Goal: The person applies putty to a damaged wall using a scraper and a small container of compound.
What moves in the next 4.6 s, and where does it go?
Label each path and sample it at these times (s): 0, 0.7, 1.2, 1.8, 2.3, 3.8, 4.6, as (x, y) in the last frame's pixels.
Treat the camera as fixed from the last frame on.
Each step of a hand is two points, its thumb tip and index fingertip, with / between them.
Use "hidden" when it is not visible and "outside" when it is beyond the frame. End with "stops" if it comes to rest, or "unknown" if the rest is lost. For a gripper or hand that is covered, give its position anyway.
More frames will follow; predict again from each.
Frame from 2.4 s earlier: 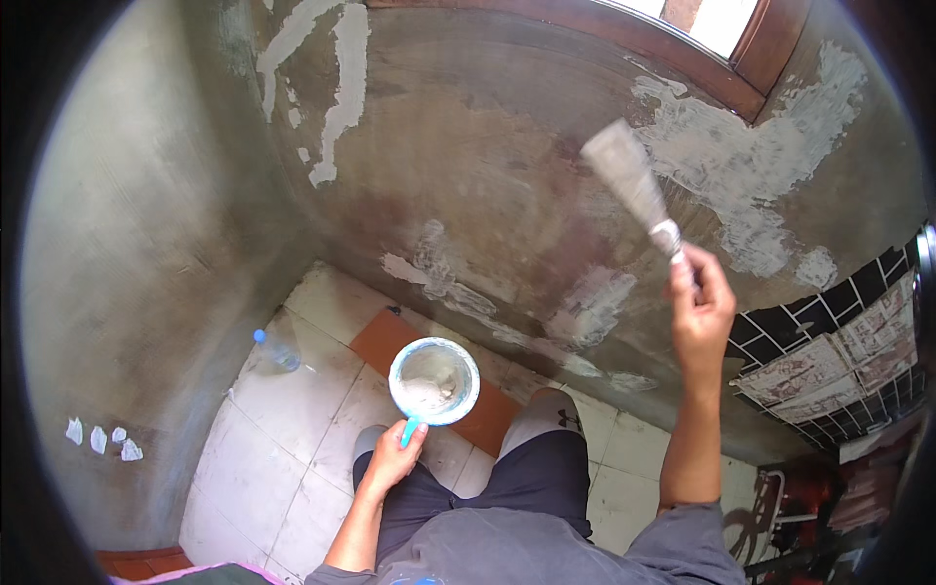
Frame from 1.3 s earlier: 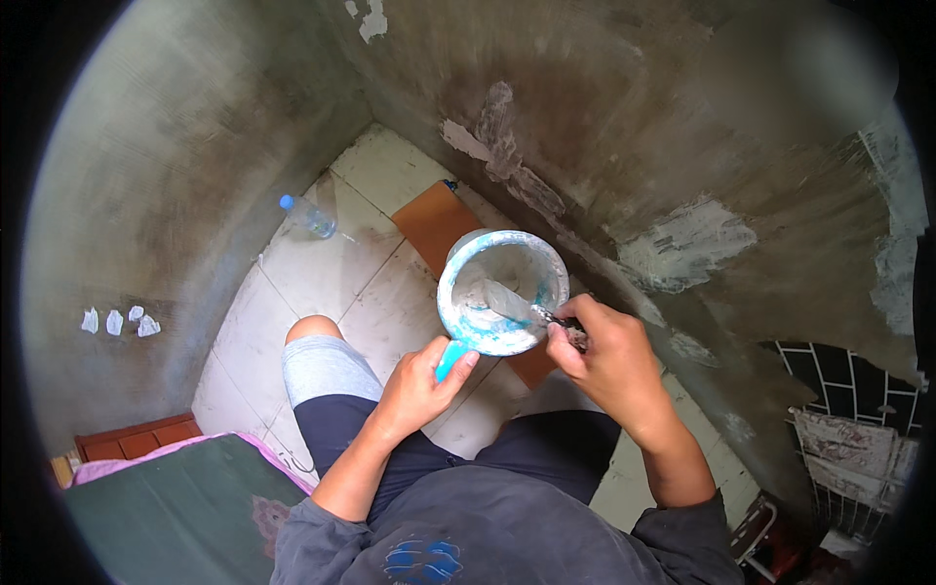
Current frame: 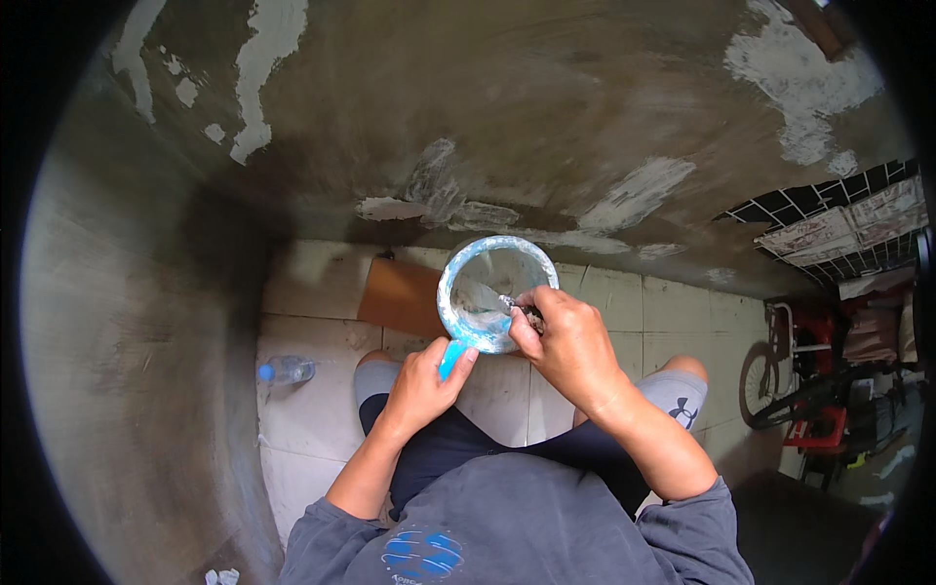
blue plastic putty container with handle: (497, 295) (454, 308) (446, 313) (467, 306) (461, 305) (432, 310) (447, 305)
metal putty scraper: (509, 306) (483, 305) (468, 319) (469, 327) (494, 308) (711, 32) (745, 67)
left hand: (476, 352)/(450, 365) (433, 368)/(410, 380) (430, 374)/(406, 387) (451, 371)/(423, 383) (447, 364)/(428, 377) (428, 362)/(425, 382) (440, 356)/(433, 377)
right hand: (517, 315)/(531, 312) (503, 315)/(515, 305) (487, 330)/(494, 317) (489, 337)/(497, 328) (534, 296)/(528, 298) (680, 75)/(707, 52) (734, 110)/(754, 88)

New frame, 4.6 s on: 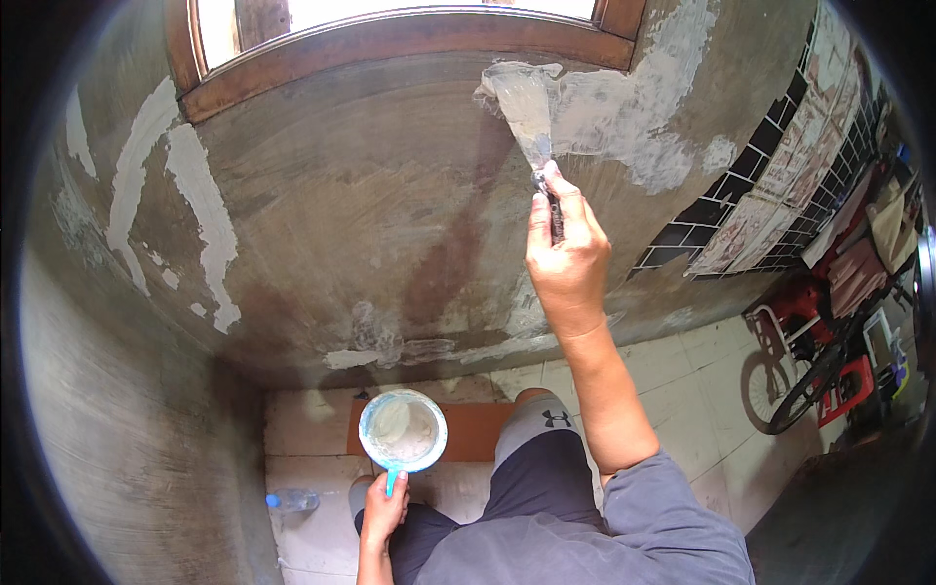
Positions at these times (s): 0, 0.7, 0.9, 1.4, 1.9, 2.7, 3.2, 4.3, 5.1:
blue plastic putty container with handle: (402, 430) (397, 431) (395, 429) (397, 431) (390, 437) (382, 436) (381, 439) (392, 432) (404, 415)
metal putty scraper: (537, 151) (547, 175) (568, 136) (513, 144) (447, 173) (432, 174) (431, 156) (503, 138) (481, 128)
right hand: (542, 197)/(552, 164) (544, 225)/(556, 199) (560, 192)/(577, 165) (508, 197)/(523, 168) (442, 226)/(457, 195) (427, 226)/(440, 194) (424, 215)/(440, 184) (491, 199)/(507, 172) (535, 186)/(521, 139)

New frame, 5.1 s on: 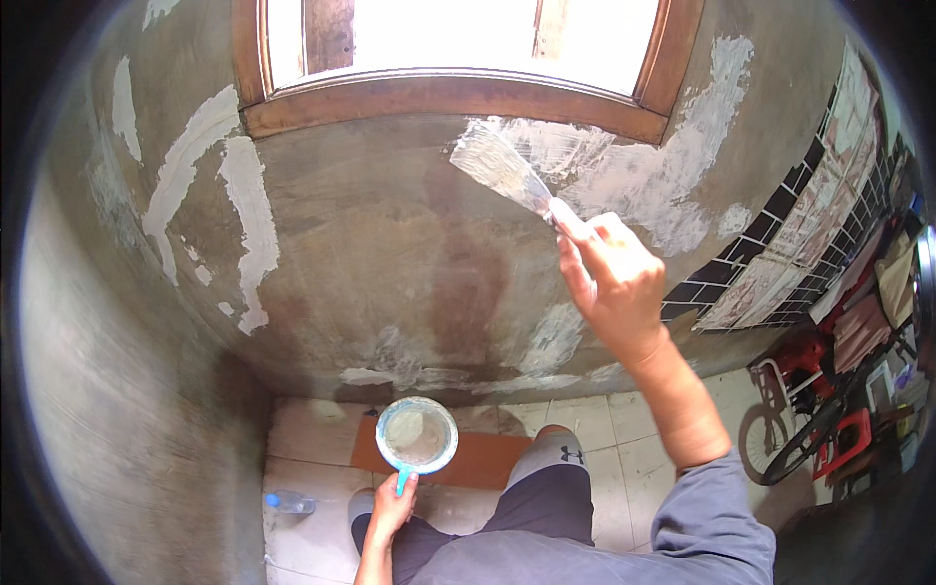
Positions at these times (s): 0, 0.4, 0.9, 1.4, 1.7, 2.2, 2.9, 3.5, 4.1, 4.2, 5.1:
blue plastic putty container with handle: (415, 436) (433, 430) (442, 424) (431, 429) (436, 428) (411, 440) (409, 448) (417, 444) (426, 445) stops
metal putty scraper: (526, 192) (592, 166) (614, 199) (672, 212) (551, 215) (509, 159) (558, 168) (609, 186) (655, 196) (650, 197) (623, 202)
left hand: (415, 473)/(414, 492) (429, 468)/(427, 485) (436, 462)/(432, 479) (427, 466)/(424, 483) (432, 467)/(426, 485) (412, 479)/(412, 496) (408, 484)/(409, 501) (416, 482)/(415, 498) (421, 481)/(420, 497) stops
right hand: (568, 249)/(561, 208) (642, 222)/(628, 178) (656, 259)/(650, 221) (698, 260)/(695, 230) (602, 262)/(591, 231) (567, 197)/(544, 165) (612, 201)/(588, 173) (655, 226)/(635, 196) (686, 236)/(682, 215) (683, 239)/(678, 217) (622, 251)/(633, 228)

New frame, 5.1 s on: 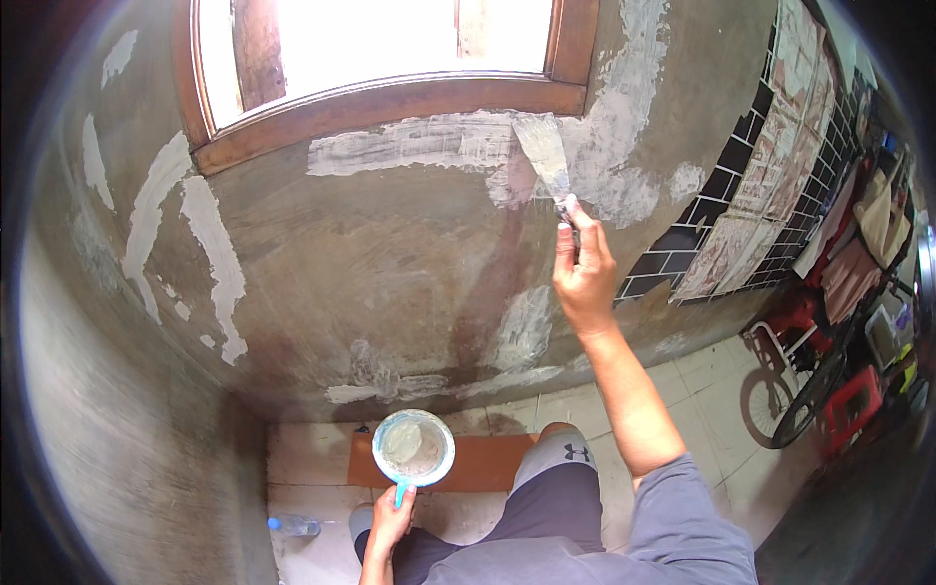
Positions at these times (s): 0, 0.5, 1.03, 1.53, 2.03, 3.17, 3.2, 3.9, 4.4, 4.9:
blue plastic putty container with handle: (412, 448) (408, 453) (409, 454) (403, 456) (406, 452) (394, 463) (395, 463) (394, 461) (401, 452) (402, 458)
metal putty scraper: (556, 180) (548, 201) (485, 239) (461, 184) (433, 183) (366, 158) (384, 156) (416, 162) (305, 181) (415, 169)
left hand: (412, 486)/(411, 503) (409, 490)/(409, 507) (410, 492)/(410, 510) (407, 494)/(409, 510) (408, 490)/(409, 508) (400, 501)/(403, 518) (401, 501)/(403, 518) (400, 498)/(404, 515) stops
right hand: (564, 230)/(570, 204) (543, 245)/(555, 224) (492, 283)/(500, 257) (508, 211)/(484, 185) (506, 209)/(463, 185) (443, 173)/(389, 155) (456, 171)/(402, 152) (474, 186)/(436, 162) (379, 188)/(329, 178) (489, 192)/(440, 171)

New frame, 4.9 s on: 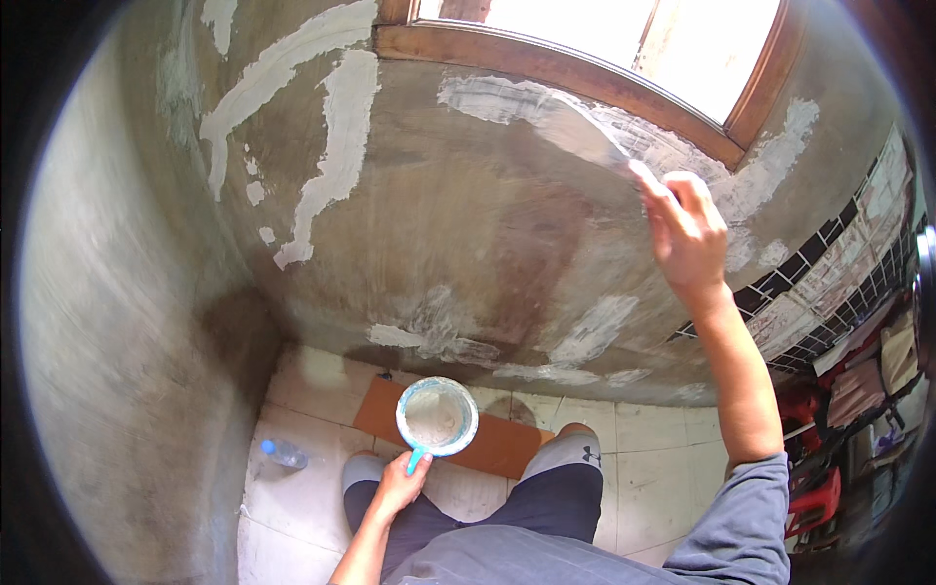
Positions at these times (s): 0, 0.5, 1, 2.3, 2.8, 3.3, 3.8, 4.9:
blue plastic putty container with handle: (436, 417) (438, 422) (443, 415) (438, 414) (449, 407) (465, 423) (449, 412) (414, 415)
metal putty scraper: (607, 152) (653, 166) (589, 164) (636, 207) (502, 412) (469, 422) (484, 416) (494, 126)
left hand: (428, 455)/(422, 473) (430, 459)/(426, 476) (434, 454)/(428, 472) (430, 453)/(423, 471) (439, 454)/(424, 467) (448, 466)/(430, 472) (438, 454)/(422, 467) (408, 459)/(400, 477)
right hand: (657, 200)/(637, 166) (687, 212)/(678, 177) (636, 215)/(614, 178) (641, 253)/(648, 229) (528, 428)/(530, 415) (483, 435)/(488, 427) (515, 431)/(515, 418) (537, 149)/(533, 147)

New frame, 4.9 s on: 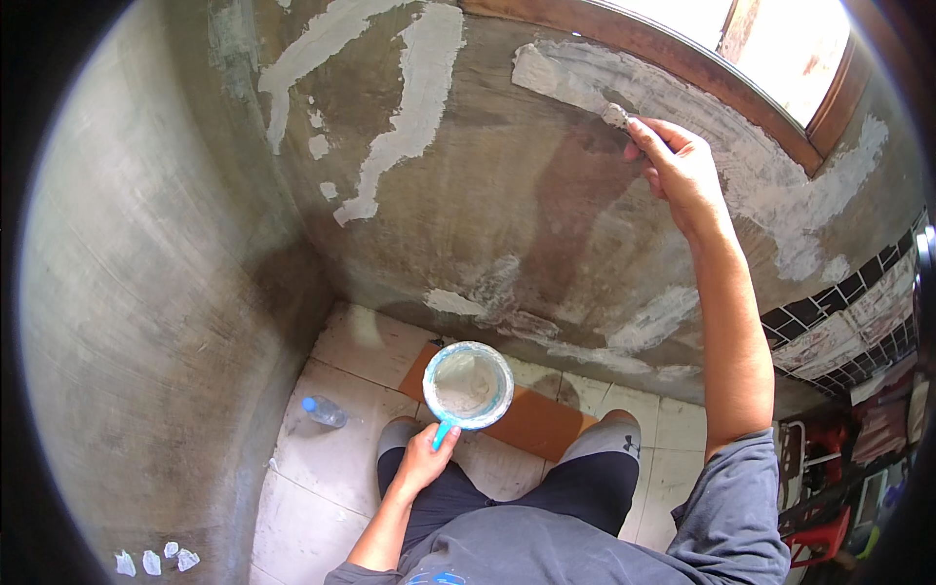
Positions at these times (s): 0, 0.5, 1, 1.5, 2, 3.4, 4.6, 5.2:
blue plastic putty container with handle: (468, 386) (473, 388) (473, 388) (464, 386) (468, 386) (476, 382) (489, 383) (498, 385)
metal putty scraper: (588, 98) (612, 111) (647, 124) (613, 98) (613, 110) (664, 144) (679, 159) (728, 201)
left hand: (455, 430)/(444, 447) (461, 431)/(449, 447) (462, 430)/(452, 450) (453, 428)/(444, 448) (457, 427)/(449, 447) (466, 425)/(457, 443) (474, 426)/(465, 444) (482, 426)/(475, 442)
right hand: (632, 127)/(626, 124) (657, 141)/(649, 135) (687, 149)/(682, 150) (662, 129)/(656, 124) (662, 143)/(654, 135) (707, 182)/(702, 178) (721, 202)/(721, 207) (751, 245)/(746, 248)

